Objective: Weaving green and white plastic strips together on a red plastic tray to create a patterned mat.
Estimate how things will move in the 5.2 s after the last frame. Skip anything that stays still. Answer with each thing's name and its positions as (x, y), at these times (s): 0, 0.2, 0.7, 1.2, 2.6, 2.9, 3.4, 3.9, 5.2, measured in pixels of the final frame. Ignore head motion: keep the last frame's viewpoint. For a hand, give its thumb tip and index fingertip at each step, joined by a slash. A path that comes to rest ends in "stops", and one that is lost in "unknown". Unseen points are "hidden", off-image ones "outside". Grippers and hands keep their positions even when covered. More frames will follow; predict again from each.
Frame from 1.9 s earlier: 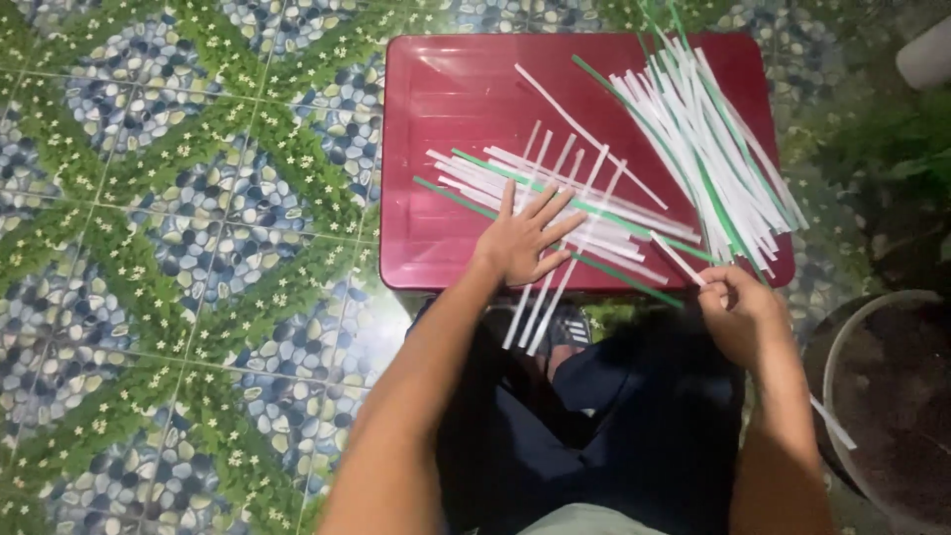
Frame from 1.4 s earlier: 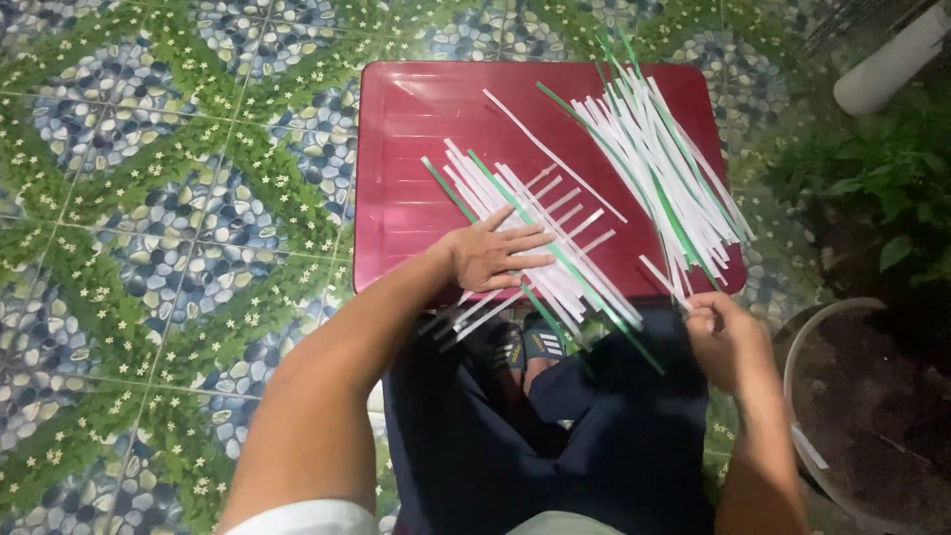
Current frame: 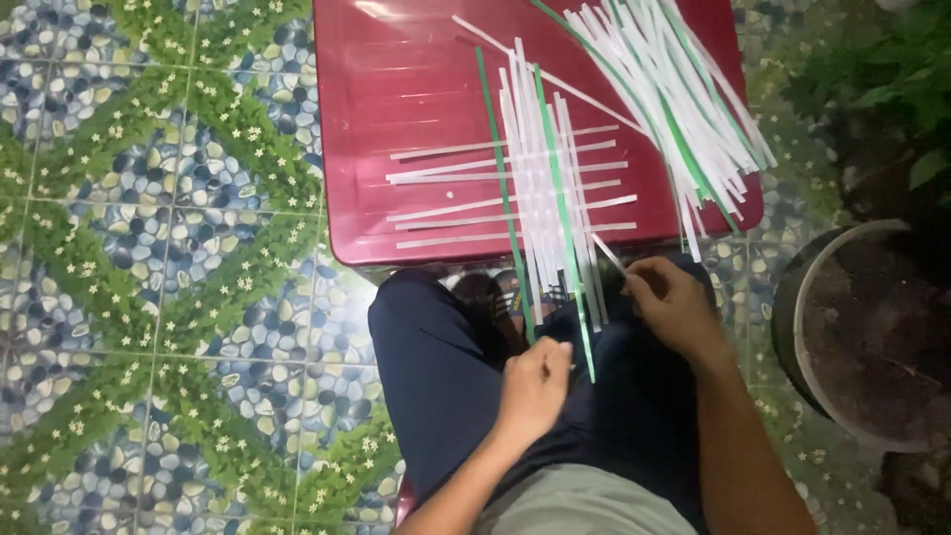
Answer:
white plastic strip: (689, 330) (726, 349) (714, 354) (676, 305) (686, 139) (701, 92) (653, 51) (692, 44) hidden
left hand: (563, 347)/(552, 377) (574, 330)/(598, 359) (594, 346)/(591, 352) (523, 286)/(518, 261) (588, 178)/(582, 136) (586, 179)/(581, 134) (581, 175)/(577, 144) (582, 183)/(575, 144) (579, 175)/(572, 135)
right hand: (629, 280)/(625, 277) (645, 291)/(643, 282) (663, 302)/(659, 293) (626, 248)/(633, 244) (589, 98)/(580, 97) (583, 95)/(559, 95) (559, 109)/(536, 111) (554, 110)/(542, 122) outside

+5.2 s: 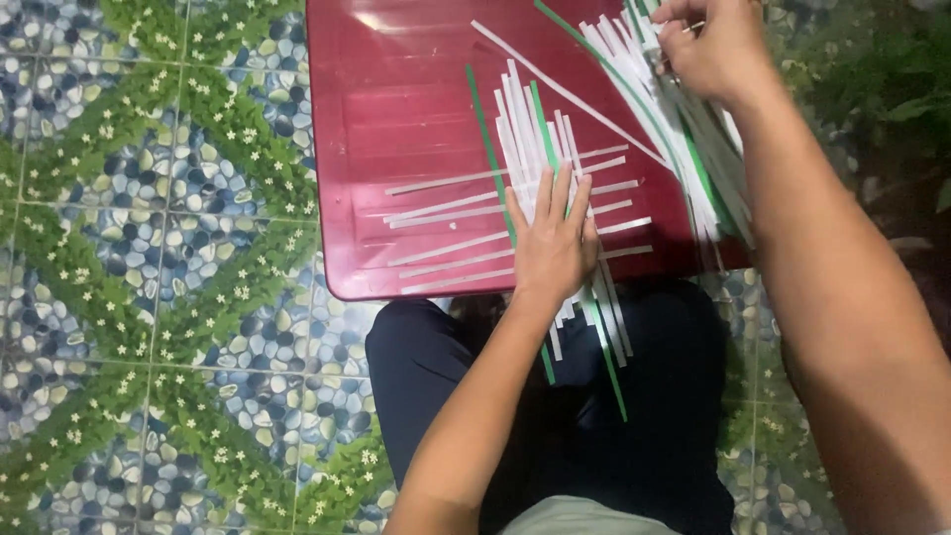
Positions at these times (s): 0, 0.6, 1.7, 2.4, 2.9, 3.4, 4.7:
woven mat of white and green strips: (551, 217) (496, 217) stops
green plastic strip: hidden hidden (616, 135) (698, 138) (718, 156) (724, 155) (713, 136)
left hand: (594, 220)/(588, 176) (544, 217)/(536, 170) (539, 217)/(526, 171) stops
right hand: (668, 24)/(656, 22) (659, 31)/(664, 7) (580, 110)/(569, 117) (669, 94)/(656, 91) (615, 139)/(601, 129) (619, 141)/(610, 133) (603, 133)/(577, 137)

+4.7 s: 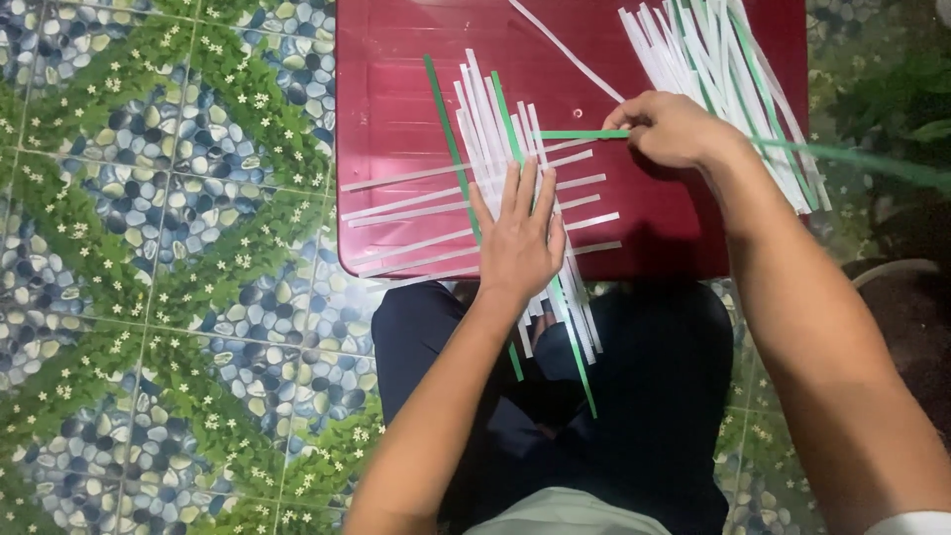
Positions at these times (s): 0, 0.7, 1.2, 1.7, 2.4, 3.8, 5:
green plastic strip: (750, 143) (743, 136) (747, 142) (732, 121) (702, 99) (696, 120) (696, 180)
left hand: (561, 217)/(554, 167) (563, 216)/(549, 158) (574, 209)/(543, 152) (569, 207)/(541, 153) stops
right hand: (635, 130)/(607, 132) (631, 129)/(605, 131) (636, 139)/(610, 136) (626, 121)/(596, 127) (584, 113)/(570, 104) (570, 123)/(555, 123) (542, 127)/(533, 105)

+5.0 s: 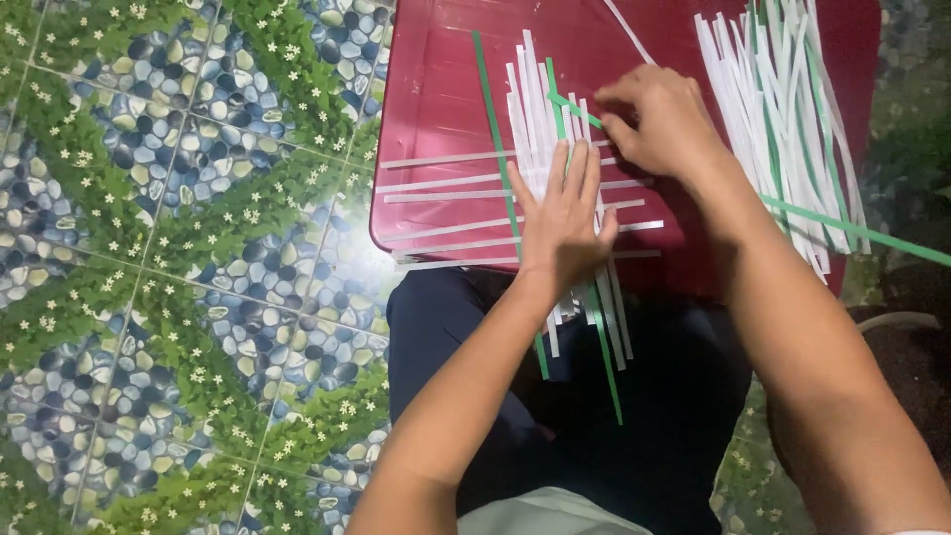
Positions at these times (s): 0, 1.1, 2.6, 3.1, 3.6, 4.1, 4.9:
green plastic strip: (758, 198) (739, 193) (743, 165) (744, 137) (745, 150) (747, 154) (724, 102)
right hand: (605, 119)/(599, 95) (561, 92)/(550, 61) (565, 99)/(569, 110) (568, 102)/(564, 110) (571, 109)/(568, 116) (571, 111)/(570, 115) (559, 124)/(565, 117)

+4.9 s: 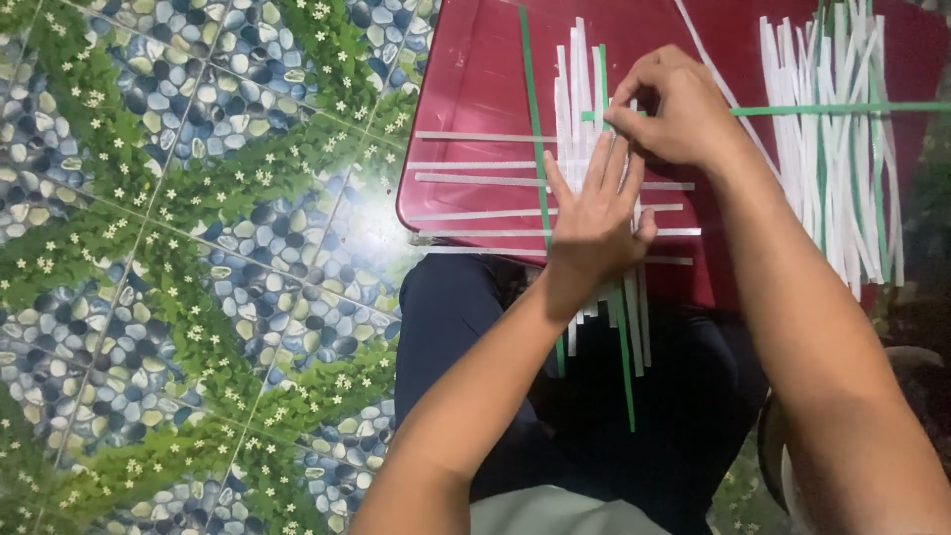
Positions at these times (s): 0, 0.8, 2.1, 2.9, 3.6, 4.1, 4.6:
green plastic strip: (795, 110) (793, 106) (787, 104) (784, 103) (771, 80) (775, 82) (781, 136)
right hand: (611, 114)/(618, 108) (585, 104)/(564, 13) (582, 108)/(572, 27) (577, 71)/(564, 53) (596, 112)/(581, 53) (594, 120)/(585, 52) (600, 111)/(589, 56)

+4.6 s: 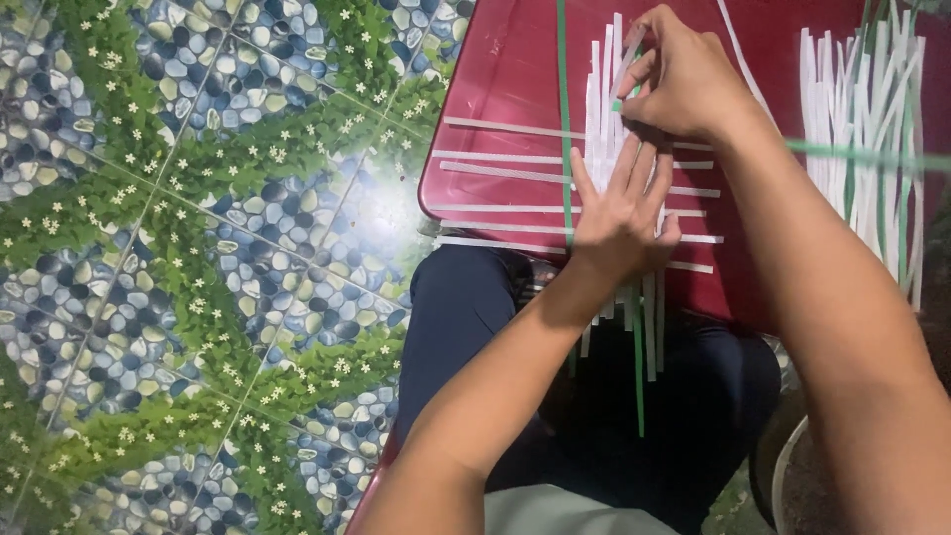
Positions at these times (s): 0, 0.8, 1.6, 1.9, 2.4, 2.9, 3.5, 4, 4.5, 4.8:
green plastic strip: (823, 150) (820, 193) (809, 187) (807, 194) (809, 189) (805, 194) (807, 190) (804, 192) stops
left hand: (668, 212)/(665, 158) (670, 212)/(669, 149) (669, 209)/(667, 145) (667, 208)/(667, 147) (668, 213)/(665, 148) (671, 204)/(665, 147) (667, 208)/(666, 148) (677, 205)/(666, 148) (673, 202)/(665, 150) (689, 224)/(665, 149)
right hand: (638, 112)/(632, 54) (630, 104)/(612, 62) (618, 101)/(614, 43) (622, 102)/(626, 53) (618, 103)/(626, 58) (615, 101)/(614, 20) (613, 98)/(613, 22) (616, 113)/(625, 54) (611, 130)/(617, 28) (618, 128)/(605, 15)

